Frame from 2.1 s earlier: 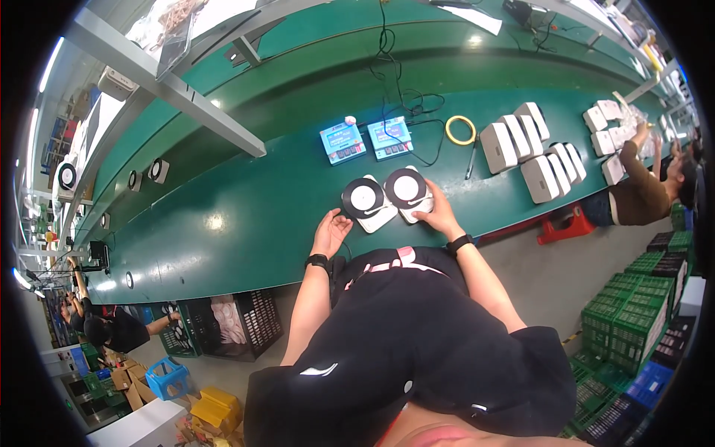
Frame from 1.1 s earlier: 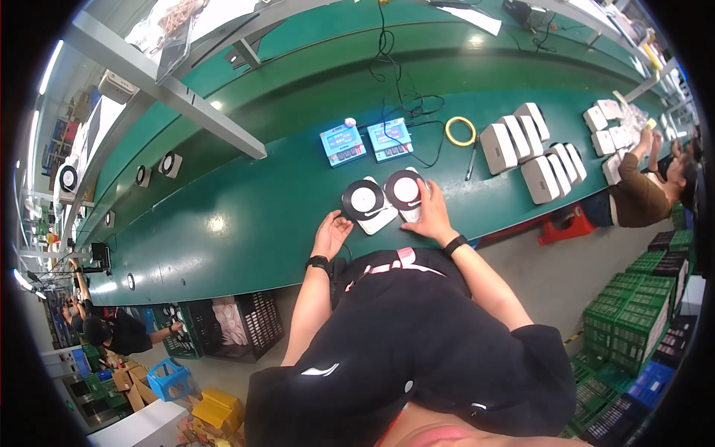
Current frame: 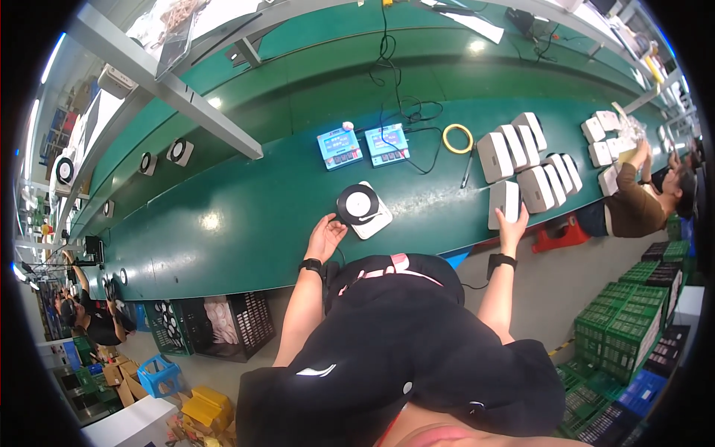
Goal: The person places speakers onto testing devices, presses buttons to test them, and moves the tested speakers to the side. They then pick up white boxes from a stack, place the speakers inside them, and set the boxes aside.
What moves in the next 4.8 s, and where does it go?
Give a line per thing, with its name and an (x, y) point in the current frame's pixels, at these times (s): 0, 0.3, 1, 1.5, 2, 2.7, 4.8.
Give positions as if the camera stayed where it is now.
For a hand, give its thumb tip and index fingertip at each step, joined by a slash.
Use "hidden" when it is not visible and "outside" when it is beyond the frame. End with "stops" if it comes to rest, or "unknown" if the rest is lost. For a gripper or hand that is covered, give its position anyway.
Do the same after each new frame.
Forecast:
white turntable-style speaker: (504, 205) (518, 195) (536, 186) stops
right hand: (503, 210)/(521, 201) (516, 203)/(535, 194) (536, 191)/(555, 184) (389, 208)/(394, 174) (367, 235)/(363, 182) unknown

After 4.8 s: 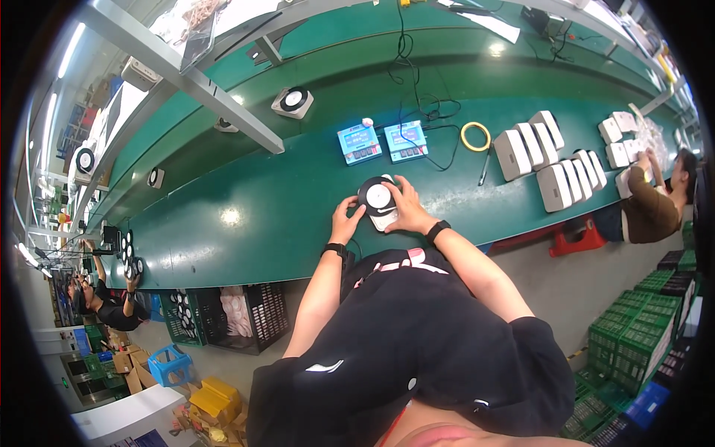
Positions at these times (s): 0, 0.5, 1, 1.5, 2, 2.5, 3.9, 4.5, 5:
white turntable-style speaker: (293, 102) (293, 102) (293, 102) (293, 102) (293, 102) (293, 102) (363, 64) (324, 194) (324, 194)
white turntable-style speaker: (226, 123) (226, 123) (226, 123) (226, 123) (226, 123) (226, 123) (226, 123) (226, 123) (280, 135)

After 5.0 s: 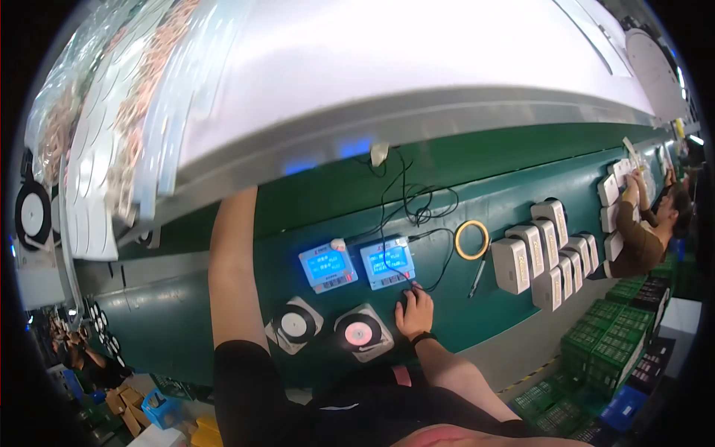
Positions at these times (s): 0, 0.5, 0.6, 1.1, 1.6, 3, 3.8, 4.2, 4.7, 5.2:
white turntable-style speaker: (238, 348) (253, 303) (255, 310) (260, 303) stops
white turntable-style speaker: (147, 237) (147, 237) (147, 237) (147, 237) (147, 237) (147, 237) (147, 237) (147, 237) (147, 237) (269, 176)
left hand: (270, 172)/(269, 136) (263, 293)/(235, 266) (267, 304)/(237, 283) (272, 313)/(241, 294) (274, 312)/(242, 291) (279, 318)/(259, 306) unknown
right hand: (400, 304)/(406, 291) (401, 290)/(408, 278) (398, 290)/(406, 277) (393, 313)/(394, 289) (380, 327)/(384, 291) (368, 336)/(379, 293) (365, 335)/(375, 293) (365, 336)/(376, 295) (368, 338)/(379, 298) (368, 350)/(380, 307)

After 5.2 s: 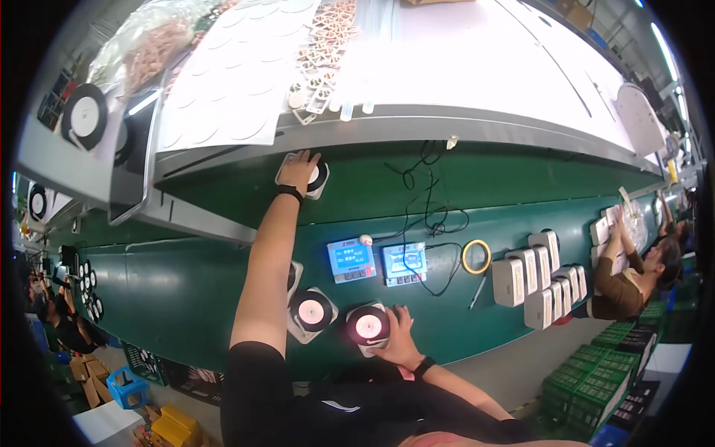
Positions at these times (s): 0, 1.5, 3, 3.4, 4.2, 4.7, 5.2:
white turntable-style speaker: (370, 329) (484, 349) (523, 312) (523, 309) (528, 323) stops
white turntable-style speaker: (306, 175) (363, 390) (363, 347) (363, 342) (371, 338) (399, 336) (395, 329)
left hand: (302, 179)/(314, 153) (337, 353)/(311, 325) (337, 330)/(334, 313) (337, 330)/(334, 313) (350, 335)/(345, 325) (304, 294)/(287, 273) (304, 316)/(281, 267)
right hand: (370, 350)/(388, 309) (473, 343)/(485, 322) (530, 315)/(528, 311) (514, 309)/(524, 315) (476, 324)/(494, 320) (400, 345)/(413, 307) (398, 344)/(398, 302)

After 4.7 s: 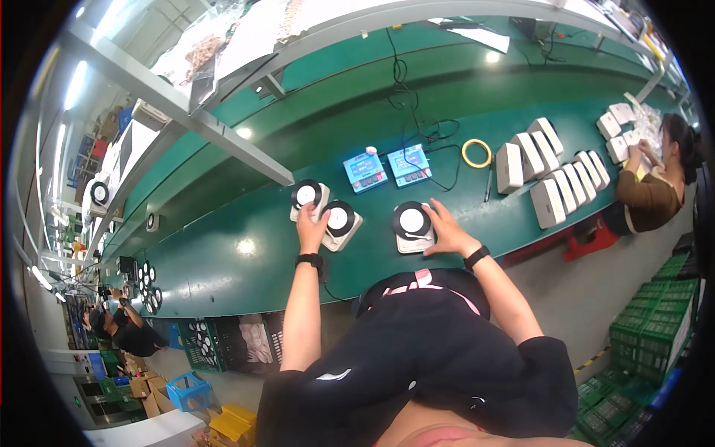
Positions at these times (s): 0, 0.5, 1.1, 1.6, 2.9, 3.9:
white turntable-style speaker: (340, 223) (342, 226) (386, 234) (384, 237) (386, 217) (387, 217)
white turntable-style speaker: (308, 199) (310, 202) (344, 214) (344, 222) (352, 237) (352, 237)
white turntable-style speaker: (413, 226) (414, 228) (423, 209) (425, 210) (429, 204) (433, 206)
left hand: (332, 216)/(316, 202) (335, 239)/(311, 201) (383, 249)/(354, 214) (365, 245)/(346, 228) (357, 263)/(334, 247) unknown
right hand: (426, 250)/(425, 205) (425, 254)/(412, 206) (427, 239)/(432, 197) (394, 265)/(377, 226) (405, 228)/(400, 195) (401, 233)/(399, 194)

